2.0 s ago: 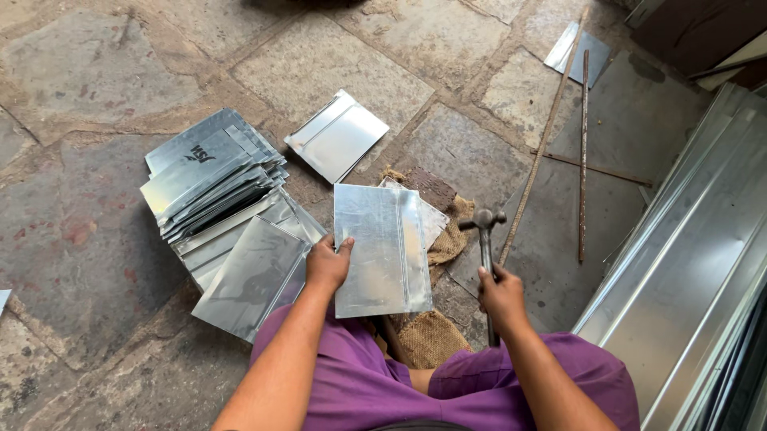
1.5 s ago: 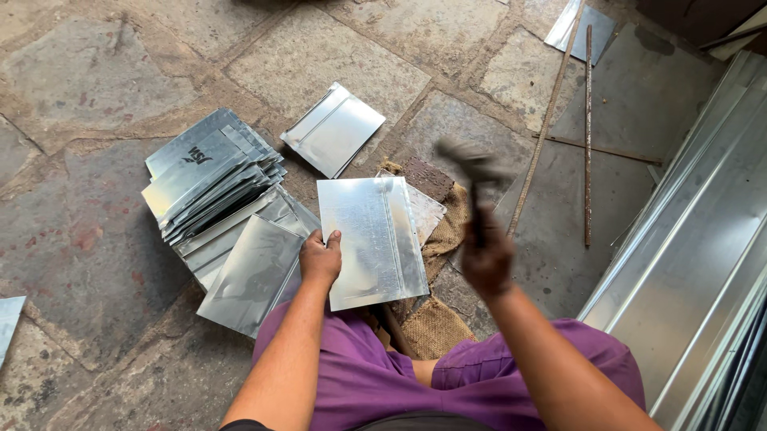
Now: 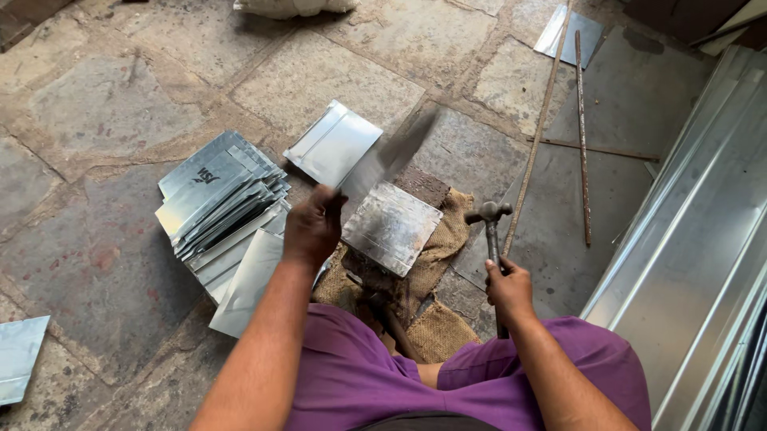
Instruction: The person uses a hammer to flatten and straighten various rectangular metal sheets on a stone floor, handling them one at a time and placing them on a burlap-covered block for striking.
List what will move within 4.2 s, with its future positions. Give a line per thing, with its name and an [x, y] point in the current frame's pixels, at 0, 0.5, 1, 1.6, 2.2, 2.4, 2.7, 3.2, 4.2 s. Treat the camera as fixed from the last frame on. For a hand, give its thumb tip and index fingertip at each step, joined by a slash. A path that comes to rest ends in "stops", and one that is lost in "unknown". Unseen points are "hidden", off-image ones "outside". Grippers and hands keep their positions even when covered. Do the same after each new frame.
ball-peen hammer with dark metal handle: [493, 241] [497, 239] [498, 250] [420, 255] [423, 254] [435, 217] [423, 249] [463, 237] [463, 188]
rectangular galvanized metal sheet with seam: [386, 162] [367, 232] [362, 218] [359, 219] [366, 226] [366, 226] [369, 228] [371, 232] [376, 239]
left hand: [340, 196]/[339, 199] [339, 235]/[318, 252] [349, 218]/[320, 234] [351, 221]/[326, 239] [354, 227]/[326, 243] [354, 226]/[329, 244] [355, 230]/[328, 247] [356, 231]/[330, 249] [361, 239]/[333, 255]
right hand: [488, 263]/[495, 256] [489, 266]/[492, 251] [460, 267]/[464, 250] [434, 279]/[430, 257] [433, 276]/[429, 251] [442, 248]/[449, 220] [437, 268]/[437, 249] [446, 254]/[450, 237] [458, 225]/[468, 199]

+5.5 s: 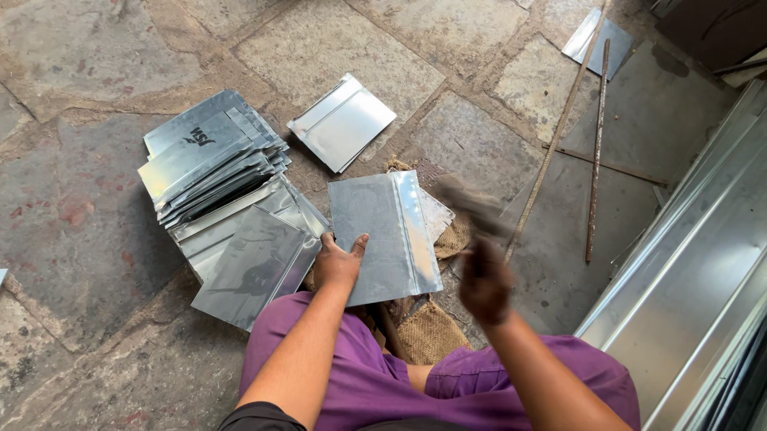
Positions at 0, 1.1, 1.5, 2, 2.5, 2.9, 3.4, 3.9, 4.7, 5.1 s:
ball-peen hammer with dark metal handle: [478, 233] [465, 217] [454, 220] [434, 216] [453, 239] [447, 231] [464, 255] stops
rectangular galvanized metal sheet with seam: [383, 237] [383, 244] [385, 246] [384, 245] [359, 242] [212, 187] outside outside hidden hidden
left hand: [368, 238]/[329, 239] [368, 244]/[328, 236] [369, 245]/[331, 237] [370, 245]/[335, 239] [317, 239]/[330, 244] [142, 232]/[158, 232] outside [99, 330]/[117, 324] [179, 388]/[187, 372] outside
right hand: [464, 250]/[466, 238] [453, 234]/[461, 208] [447, 240]/[452, 215] [442, 237]/[443, 212] [445, 254]/[452, 237] [455, 252]/[466, 225] [480, 240]/[490, 218] [555, 282]/[561, 258] outside outside

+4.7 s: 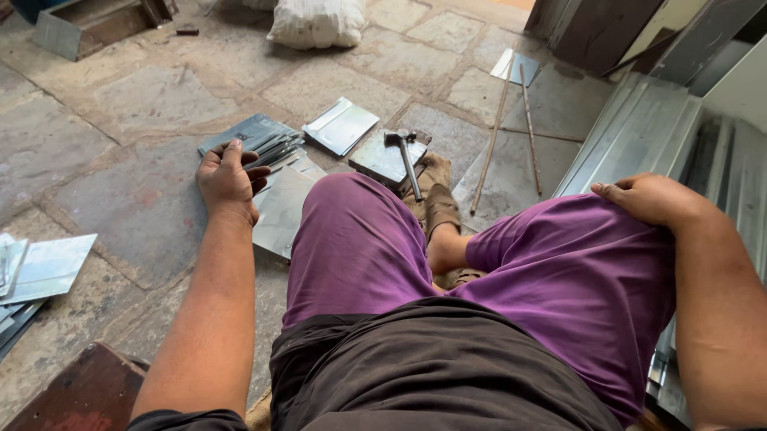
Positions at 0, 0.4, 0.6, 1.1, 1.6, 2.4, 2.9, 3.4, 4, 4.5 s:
shiny rectangular metal sheet with dark smudge: [285, 213] [285, 213] [285, 213] [285, 213] [285, 213] [277, 223] [293, 219] [296, 219] [302, 222] [298, 244]
left hand: [234, 141]/[237, 144] [199, 85]/[207, 96] [208, 16]/[211, 27] [317, 72]/[307, 68] [318, 118]/[306, 114] [314, 233]/[313, 236] [287, 199]/[278, 201] [282, 197]/[265, 197] [281, 197]/[268, 201] [285, 214]/[276, 220]
right hand: [596, 186]/[609, 196] [585, 186]/[605, 194] [584, 190]/[604, 194] [594, 116]/[592, 96] [434, 130]/[436, 121] [417, 169]/[418, 163] [425, 172]/[426, 167] [425, 178]/[426, 172] [431, 181]/[432, 176] [428, 169]/[428, 162]

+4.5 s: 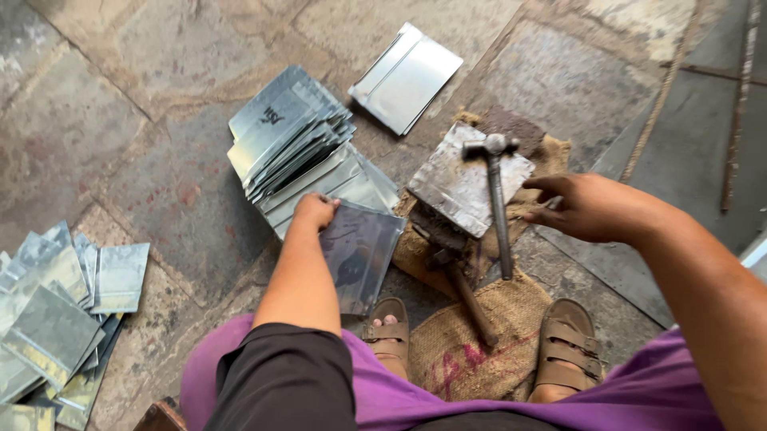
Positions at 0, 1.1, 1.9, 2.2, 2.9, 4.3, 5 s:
ball-peen hammer with dark metal handle: [496, 194] [496, 194] [496, 194] [498, 172] [622, 146] [490, 154] [499, 142]
shiny rectangular metal sheet with dark smudge: [348, 255] [438, 201] [392, 148] [395, 154] [397, 166] [412, 162] [414, 160]
left hand: [337, 200]/[328, 205] [324, 88]/[346, 102] [370, 139]/[349, 147] [384, 148]/[363, 156] [397, 160]/[366, 162] [408, 166]/[371, 161] [405, 163]/[373, 154]
right hand: [521, 219]/[526, 184] [521, 168]/[504, 169] [500, 194]/[518, 194] [499, 192]/[508, 200] [541, 153]/[550, 154] [519, 186]/[523, 175] [519, 186]/[524, 171]

